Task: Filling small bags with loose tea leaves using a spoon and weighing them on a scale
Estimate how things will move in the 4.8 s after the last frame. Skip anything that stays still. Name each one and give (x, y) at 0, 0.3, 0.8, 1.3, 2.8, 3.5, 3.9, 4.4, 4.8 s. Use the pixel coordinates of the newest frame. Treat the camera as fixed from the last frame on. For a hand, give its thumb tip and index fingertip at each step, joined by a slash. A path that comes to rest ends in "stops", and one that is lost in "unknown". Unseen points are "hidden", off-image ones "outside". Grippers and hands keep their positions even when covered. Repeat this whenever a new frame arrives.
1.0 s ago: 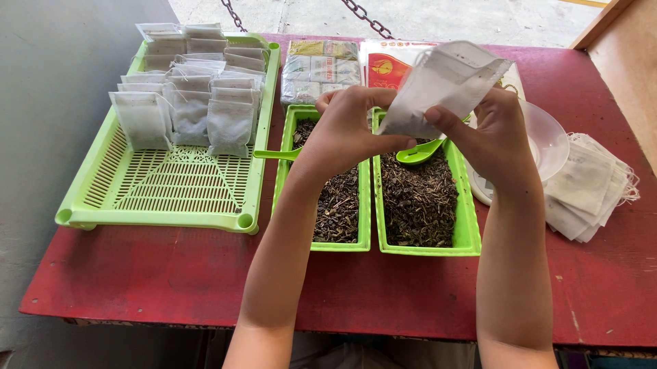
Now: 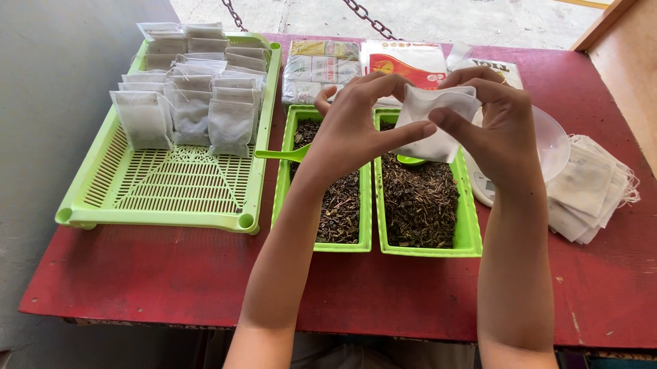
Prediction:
white empty tea bag pouch: (435, 121) (423, 132) (417, 130) (411, 134) (398, 138) (398, 127) stops
green plastic spoon: (413, 160) (413, 160) (413, 160) (413, 160) (413, 160) (419, 149) (427, 145) (439, 154) (451, 141)
left hand: (435, 128)/(409, 112) (419, 114)/(414, 113) (419, 129)/(402, 78) (414, 116)/(410, 112) (404, 170)/(380, 152) (392, 159)/(381, 122) (392, 159)/(380, 120) (398, 160)/(381, 119) (396, 162)/(379, 128)
right hand: (429, 112)/(441, 107) (420, 135)/(426, 98) (433, 114)/(438, 103) (427, 119)/(433, 97) (463, 122)/(468, 103) (431, 131)/(425, 130) (443, 126)/(437, 132) (456, 128)/(444, 142) (473, 109)/(459, 121)

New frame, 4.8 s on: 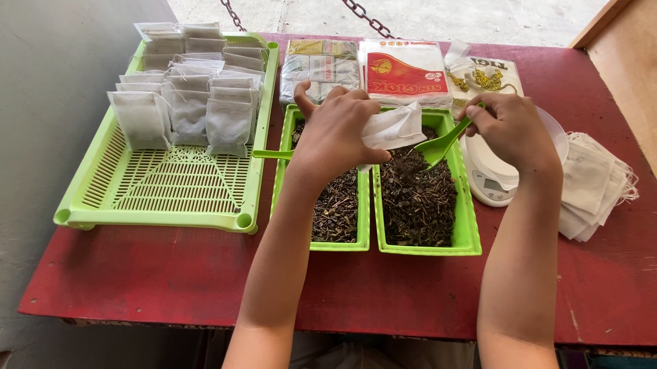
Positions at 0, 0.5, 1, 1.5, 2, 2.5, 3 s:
white empty tea bag pouch: (392, 128) (391, 129) (390, 132) (393, 140) (410, 143) (415, 128) (412, 121)
green plastic spoon: (448, 140) (456, 136) (462, 137) (484, 112) (473, 100) (488, 77) (509, 88)
left hand: (394, 162)/(378, 127) (391, 161)/(371, 133) (390, 165)/(370, 133) (387, 171)/(370, 146) (416, 161)/(387, 154) (414, 136)/(400, 139) (406, 133)/(391, 137)
right hand: (472, 108)/(457, 120) (487, 102)/(473, 112) (491, 103)/(477, 114) (552, 77)/(524, 82) (536, 77)/(521, 82) (556, 87)/(542, 84) (585, 72)/(567, 74)

